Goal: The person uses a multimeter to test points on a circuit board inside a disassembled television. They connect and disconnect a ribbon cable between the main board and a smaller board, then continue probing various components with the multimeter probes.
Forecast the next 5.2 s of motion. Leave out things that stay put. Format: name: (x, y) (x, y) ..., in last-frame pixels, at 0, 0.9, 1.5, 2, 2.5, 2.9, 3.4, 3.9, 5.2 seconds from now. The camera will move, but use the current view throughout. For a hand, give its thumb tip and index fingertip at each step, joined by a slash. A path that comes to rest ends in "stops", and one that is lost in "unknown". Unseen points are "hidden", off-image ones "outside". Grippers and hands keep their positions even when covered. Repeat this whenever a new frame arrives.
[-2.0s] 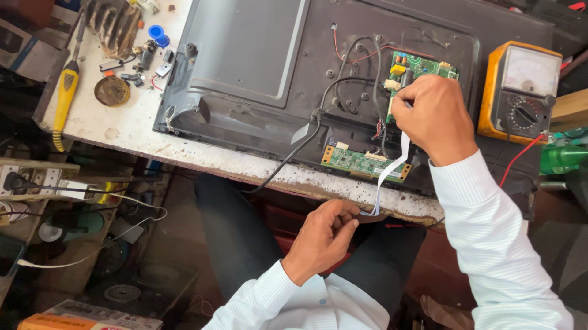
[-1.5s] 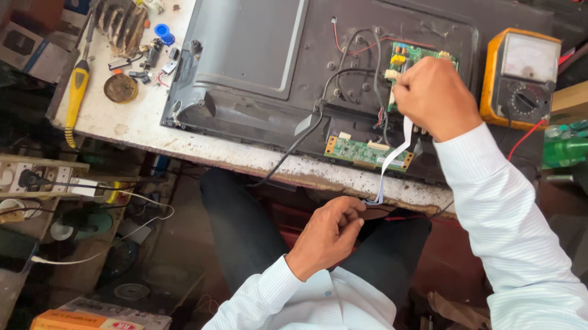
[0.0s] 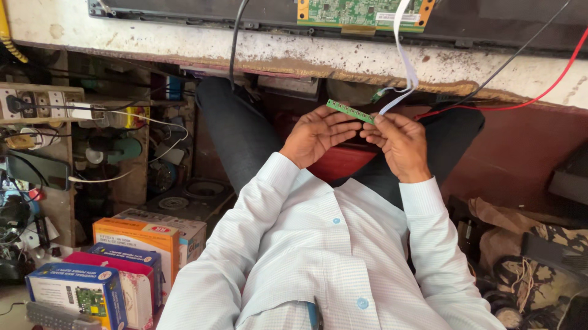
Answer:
white ribbon cable: (399, 37) (395, 32) (397, 32) (397, 28) outside stops
narrow green button board: (350, 112) (355, 114) (354, 114) (350, 113) (350, 101) (350, 91) hidden hidden hidden
red multimeter probe: hidden hidden hidden hidden hidden hidden (464, 130) outside outside
black multimeter probe: hidden hidden (399, 124) (390, 120) (394, 160) (308, 137) (311, 108) (318, 100) outside
left hand: (333, 126)/(347, 102) (337, 111)/(349, 107) (335, 111)/(349, 108) (334, 111)/(346, 107) (351, 156)/(349, 129) (312, 131)/(313, 123) (310, 95)/(316, 87) (329, 77)/(340, 78) outside
right hand: (380, 116)/(372, 116) (416, 115)/(434, 102) (383, 115)/(382, 118) (376, 113)/(373, 116) (386, 155)/(379, 150) (409, 129)/(424, 120) (472, 105)/(461, 117) outside (406, 10)/outside

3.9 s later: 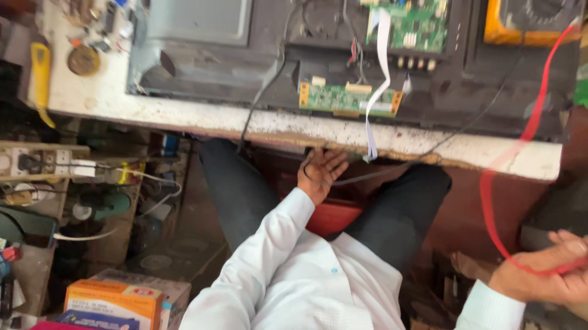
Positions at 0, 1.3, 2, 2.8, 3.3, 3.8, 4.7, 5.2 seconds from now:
white ribbon cable: (383, 86) (383, 86) (383, 86) (388, 98) (395, 97) (383, 94) (387, 95) (348, 98)
narrow green button board: hidden hidden hidden (341, 166) (332, 153) (327, 143) (334, 162) (289, 172)
red multimeter probe: (571, 266) (424, 95) (467, 109) (452, 144) (447, 139) (411, 142) (394, 149) (436, 155)
black multimeter probe: (309, 161) (401, 86) (446, 99) (432, 141) (424, 134) (387, 142) (410, 151) (421, 156)
left hand: (319, 142)/(327, 143) (357, 81)/(363, 77) (366, 92)/(370, 77) (341, 167)/(342, 161) (333, 161)/(332, 144) (328, 148)/(325, 133) (336, 167)/(333, 149) (287, 172)/(287, 163)
right hand: (575, 249)/(554, 238) (380, 101)/(400, 79) (429, 92)/(437, 98) (410, 145)/(420, 148) (434, 129)/(416, 134) (370, 156)/(383, 135) (361, 153)/(369, 143) (401, 180)/(404, 148)

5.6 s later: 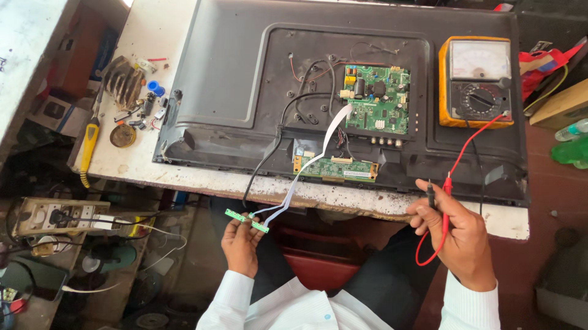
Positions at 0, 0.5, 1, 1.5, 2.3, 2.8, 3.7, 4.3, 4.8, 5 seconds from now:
white ribbon cable: (314, 159) (336, 153) stops
red multimeter probe: (447, 204) (420, 201) (422, 204) (431, 196) (499, 180) (495, 161) (434, 109) (408, 100) (404, 101) (402, 102)
black multimeter probe: (432, 200) (401, 194) (387, 208) (403, 178) (412, 158) (416, 154) (419, 157) hidden hidden hidden
left hand: (247, 221)/(246, 216) (257, 231)/(243, 223) (367, 214)/(379, 194) (389, 205)/(402, 179) (416, 163)/(417, 158) (419, 161)/(421, 162) (421, 159)/(419, 169) (423, 167)/(420, 171) (422, 174)/(421, 173) (422, 174)/(421, 172)
right hand: (423, 207)/(421, 181) (394, 211)/(395, 178) (384, 214)/(389, 205) (396, 203)/(394, 192) (473, 179)/(466, 190) (498, 171)/(485, 157) (434, 105)/(438, 104) (416, 96)/(411, 99) (406, 95)/(404, 99) (403, 96)/(401, 100)

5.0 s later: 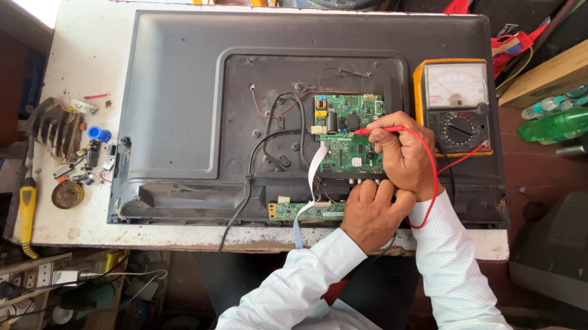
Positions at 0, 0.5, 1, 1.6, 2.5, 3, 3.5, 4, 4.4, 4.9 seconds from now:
black multimeter probe: hidden hidden hidden (387, 198) (351, 170) stops
left hand: (400, 200)/(399, 200) (400, 201)/(399, 202) (399, 200)/(399, 201) (392, 197)/(390, 191) (352, 161)/(354, 145) (350, 161)/(353, 145) (350, 162)/(354, 145) (349, 162)/(354, 144) (349, 162)/(354, 143) (352, 154)/(349, 142)

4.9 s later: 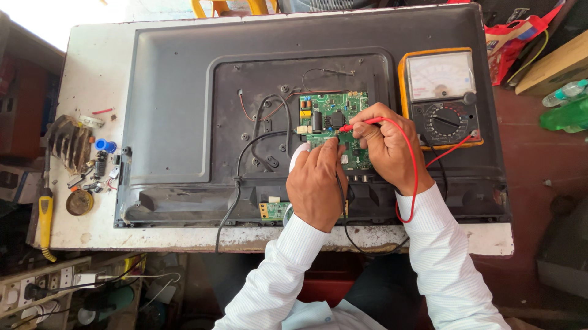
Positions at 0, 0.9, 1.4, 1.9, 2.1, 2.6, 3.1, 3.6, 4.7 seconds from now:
red multimeter probe: (358, 125) (358, 124) (358, 124) (359, 124) (360, 124) (404, 102) (384, 96) (381, 94) (383, 75)
black multimeter probe: (337, 170) (322, 132) (322, 132) (323, 131) (323, 131) (327, 92) (348, 71) (351, 70) (356, 67)
left hand: (340, 151)/(336, 139) (331, 133)/(324, 133) (333, 131)/(325, 134) (333, 131)/(326, 132) (333, 130)/(326, 133) (343, 96)/(336, 92) (354, 83)/(347, 74) (354, 82)/(347, 74) (351, 82)/(351, 62)
right hand: (357, 122)/(355, 124) (355, 121)/(353, 124) (355, 121)/(353, 124) (355, 121)/(353, 123) (356, 121)/(354, 124) (409, 104)/(403, 100) (386, 92)/(382, 92) (383, 90)/(379, 92) (371, 75)/(373, 84)

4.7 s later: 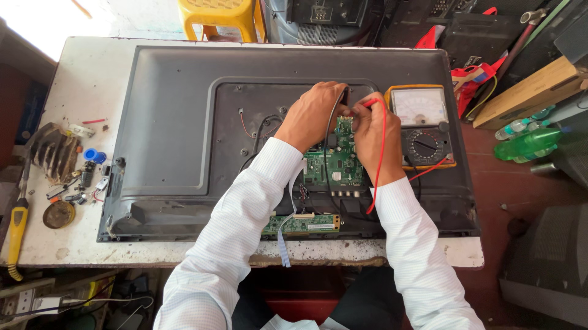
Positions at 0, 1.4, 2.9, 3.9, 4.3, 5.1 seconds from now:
white ribbon cable: (293, 214) (293, 214) (306, 199) (307, 197) (301, 190) (300, 192)
narrow green button board: hidden hidden (280, 275) (273, 287) (275, 291) (267, 287)
red multimeter probe: (369, 104) (374, 98) (388, 229) (383, 226) (391, 247) (402, 240)
black multimeter probe: (345, 95) (345, 89) (378, 246) (372, 243) (377, 254) (388, 247)
left hand: (341, 108)/(341, 91) (349, 101)/(342, 88) (280, 277)/(278, 256) (248, 280)/(263, 280) (249, 276)/(262, 276) (246, 274)/(254, 268)
right hand: (359, 102)/(360, 110) (362, 97)/(364, 103) (400, 253)/(389, 243) (394, 248)/(388, 241) (388, 256)/(385, 248) (400, 250)/(395, 240)

